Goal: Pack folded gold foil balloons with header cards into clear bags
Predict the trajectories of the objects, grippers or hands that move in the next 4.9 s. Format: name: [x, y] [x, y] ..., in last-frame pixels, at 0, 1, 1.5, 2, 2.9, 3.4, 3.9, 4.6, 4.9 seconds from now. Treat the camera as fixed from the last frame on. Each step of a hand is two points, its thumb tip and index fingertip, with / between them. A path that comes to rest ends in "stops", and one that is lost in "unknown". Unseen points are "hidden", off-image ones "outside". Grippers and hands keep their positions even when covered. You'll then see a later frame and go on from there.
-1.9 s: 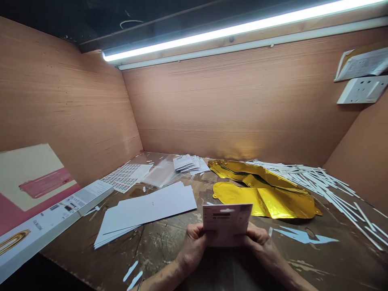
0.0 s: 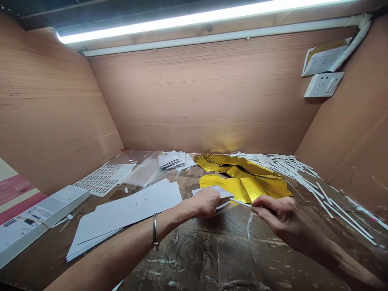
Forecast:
white header card packet in clear bag: [213, 195] [210, 197] [213, 212] [204, 208] stops
left hand: [214, 209]/[217, 207] [214, 214]/[200, 186] [205, 212]/[209, 207] [199, 198]/[196, 187] unknown
right hand: [254, 207]/[255, 215] [232, 211]/[231, 202] [225, 223]/[220, 222] [218, 212]/[218, 204] [230, 225]/[229, 230] [228, 225]/[223, 226] [219, 251]/[214, 248] [230, 226]/[226, 233] [226, 230]/[225, 235]

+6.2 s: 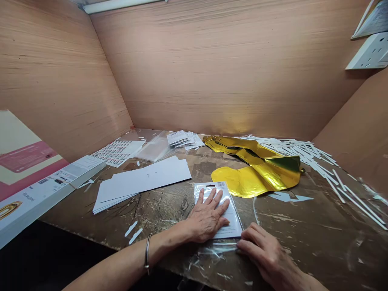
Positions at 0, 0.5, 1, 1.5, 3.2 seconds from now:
white header card packet in clear bag: [217, 211] [219, 217] [213, 191] [210, 188] hidden
gold foil balloon: [258, 177] [258, 177] [258, 177] [258, 177] [248, 180]
right hand: [245, 244]/[241, 252] outside unknown

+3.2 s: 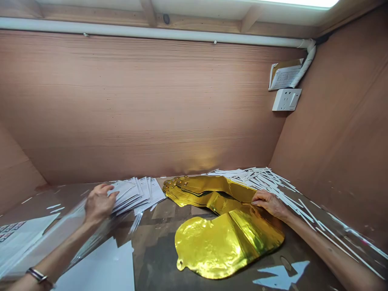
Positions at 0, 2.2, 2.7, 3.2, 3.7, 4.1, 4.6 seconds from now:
gold foil balloon: [230, 240] outside outside outside outside outside outside

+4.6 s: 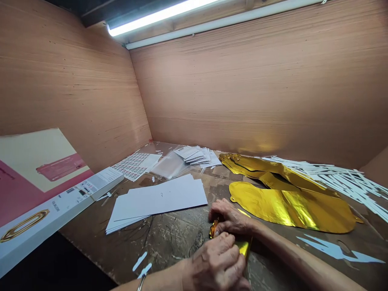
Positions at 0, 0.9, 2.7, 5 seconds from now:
gold foil balloon: [233, 242] [235, 224] hidden hidden
white folding header card: [160, 199] [160, 199] [161, 202] [229, 243]
left hand: outside/[242, 267] [227, 254]/[232, 242] [179, 222]/[177, 195] [234, 277]/[230, 234]
right hand: [213, 233]/[212, 221] [254, 250]/[246, 247] unknown

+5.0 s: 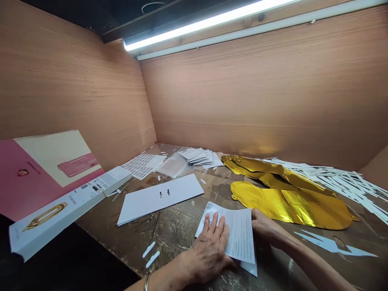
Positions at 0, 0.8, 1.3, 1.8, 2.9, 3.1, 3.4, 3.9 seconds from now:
white folding header card: [230, 233] [227, 233] [229, 211] hidden [277, 224] [252, 255] [248, 245] [238, 219]
clear plastic bag: hidden hidden hidden [212, 184] [215, 202] [220, 202] [216, 195] [231, 197]
left hand: [235, 263]/[231, 227] [213, 216]/[210, 209] [209, 174]/[201, 166] [207, 181]/[207, 178] [211, 203]/[211, 207] [217, 202]/[215, 207] [212, 202]/[212, 211] [225, 201]/[227, 197]
right hand: [240, 224]/[238, 228] [238, 229]/[235, 210] [242, 218]/[232, 216] unknown

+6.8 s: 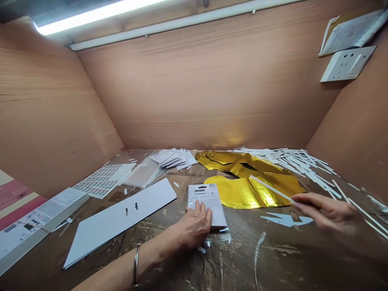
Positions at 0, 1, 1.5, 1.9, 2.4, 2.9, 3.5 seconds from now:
left hand: [201, 228]/[209, 213] [210, 231]/[207, 219] [216, 215]/[211, 195] unknown

